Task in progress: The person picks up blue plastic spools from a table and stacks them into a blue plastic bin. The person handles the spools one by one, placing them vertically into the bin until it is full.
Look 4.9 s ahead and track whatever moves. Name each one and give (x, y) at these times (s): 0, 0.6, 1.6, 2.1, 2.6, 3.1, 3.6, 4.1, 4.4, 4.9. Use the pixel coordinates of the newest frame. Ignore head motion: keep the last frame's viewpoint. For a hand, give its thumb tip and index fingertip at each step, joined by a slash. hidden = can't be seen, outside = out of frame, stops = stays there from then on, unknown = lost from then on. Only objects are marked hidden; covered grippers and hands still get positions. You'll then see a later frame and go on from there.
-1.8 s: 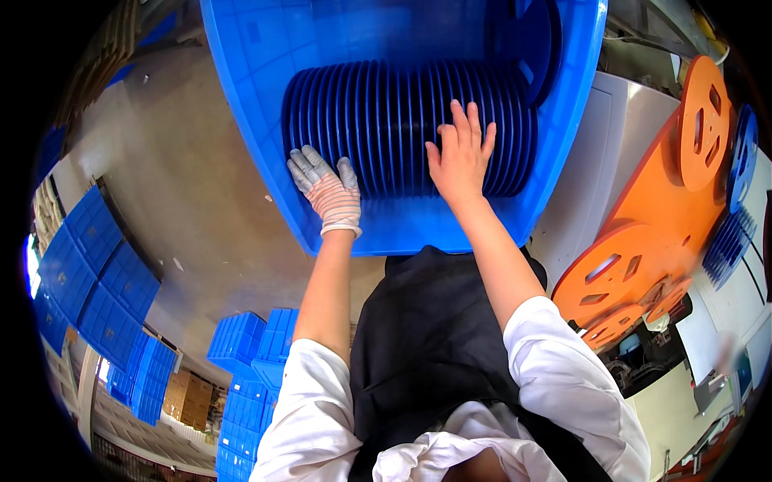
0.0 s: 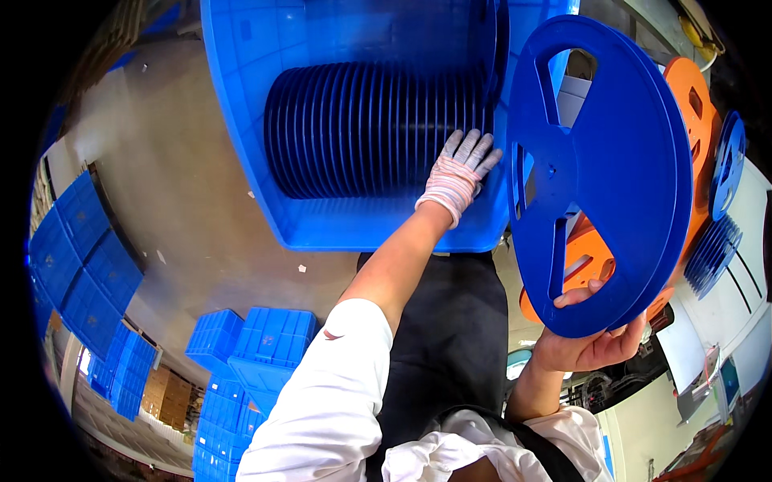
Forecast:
blue plastic spool: (591, 176) (560, 186) (497, 142) hidden hidden hidden hidden hidden hidden hidden
blue plastic spool: (490, 51) (490, 51) (490, 51) (529, 72) (575, 98) (497, 137) hidden hidden hidden hidden
blue plastic spool: (501, 51) (501, 51) (501, 51) (501, 51) (501, 51) (501, 51) (510, 58) (582, 92) (574, 94) (538, 84)
left hand: (480, 179)/(498, 149) (476, 184)/(491, 151) (474, 186)/(490, 152) (475, 187)/(490, 154) (476, 187)/(498, 158) (457, 207)/(480, 190) (484, 181)/(502, 161) (480, 184)/(500, 170) (480, 185)/(501, 168) (478, 196)/(498, 181)
right hand: (604, 315)/(639, 310) (579, 293)/(606, 282) (518, 97)/(542, 75) (561, 75)/(572, 54) (639, 141)/(656, 116) (557, 130)/(587, 105) (510, 68)/(519, 56) (636, 148)/(668, 145) (620, 153)/(651, 153) (558, 116)/(586, 103)

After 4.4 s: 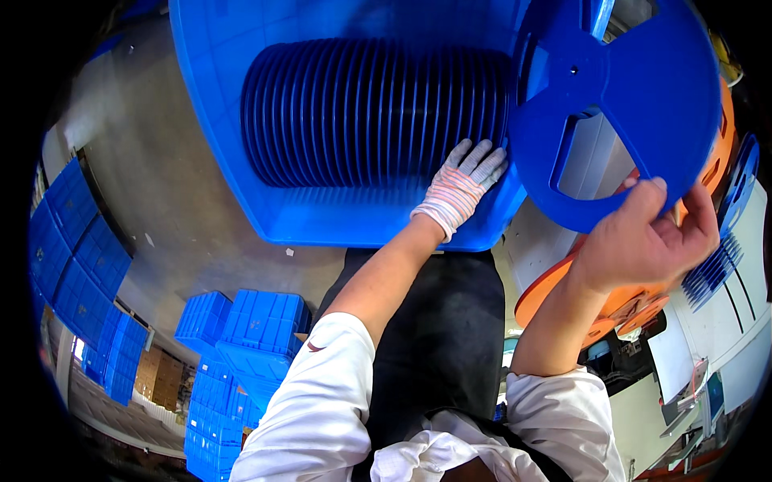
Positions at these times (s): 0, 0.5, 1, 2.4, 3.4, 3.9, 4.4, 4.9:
blue plastic spool: (609, 99) (561, 78) (512, 53) (512, 53) hidden hidden hidden hidden
blue plastic spool: hidden hidden hidden (748, 200) (743, 280) (644, 349) (645, 298) (662, 376)
blue plastic spool: hidden hidden hidden (742, 199) (737, 282) (628, 345) (628, 299) (678, 381)
left hand: (481, 180)/(506, 164) (478, 193)/(501, 179) (362, 139)/(331, 111) (426, 283)/(422, 256) (433, 286)/(427, 258) unknown
right hand: (653, 176)/(687, 184) (584, 119)/(618, 109) (443, 137)/(464, 97) (642, 267)/(672, 255) (723, 367)/(729, 358) (653, 395)/(649, 399) (658, 385)/(648, 387) (648, 460)/(634, 438)

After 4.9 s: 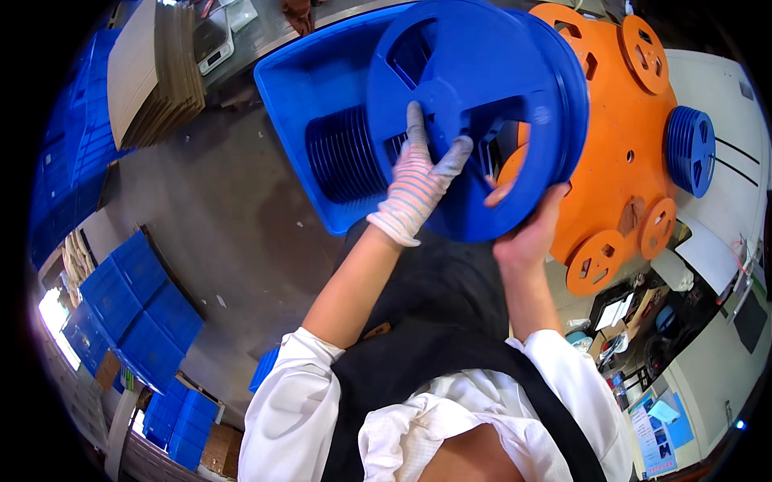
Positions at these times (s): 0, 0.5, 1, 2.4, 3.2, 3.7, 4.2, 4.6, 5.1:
blue plastic spool: (464, 118) (292, 161) (300, 163) (367, 144) (398, 81) (441, 73) (441, 73) hidden hidden
blue plastic spool: (501, 123) (547, 111) (538, 123) (366, 130) (411, 76) (450, 72) (450, 72) hidden hidden
left hand: (455, 143)/(417, 112) (279, 194)/(342, 145) (274, 193)/(321, 149) (342, 163)/(405, 146) (417, 79)/(418, 79) (405, 126)/(414, 110) (371, 222)/(367, 216) (349, 257)/(344, 247) (400, 250)/(399, 236)
right hand: (575, 190)/(526, 170) (638, 204)/(613, 173) (621, 204)/(600, 178) (525, 178)/(554, 164) (493, 196)/(538, 181) unknown

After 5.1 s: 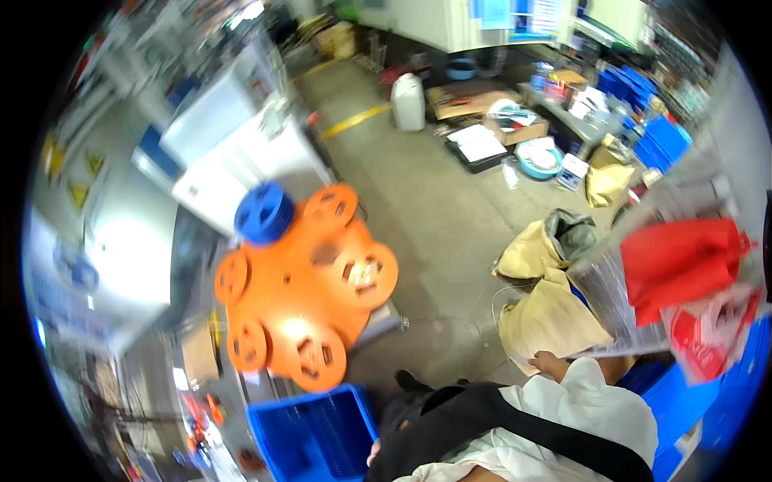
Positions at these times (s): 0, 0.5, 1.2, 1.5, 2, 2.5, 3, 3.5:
left hand: (385, 434)/(383, 431) (382, 331)/(378, 329) (444, 190)/(438, 195) (454, 175)/(446, 182) (558, 117)/(557, 120) (591, 155)/(586, 157) (618, 153)/(615, 155) (636, 149)/(632, 152)
right hand: (523, 363)/(530, 361) (489, 330)/(494, 325) (524, 243)/(524, 247) (549, 210)/(550, 218) (598, 190)/(605, 200) (661, 205)/(664, 211) (671, 185)/(670, 188) (672, 166)/(671, 167)

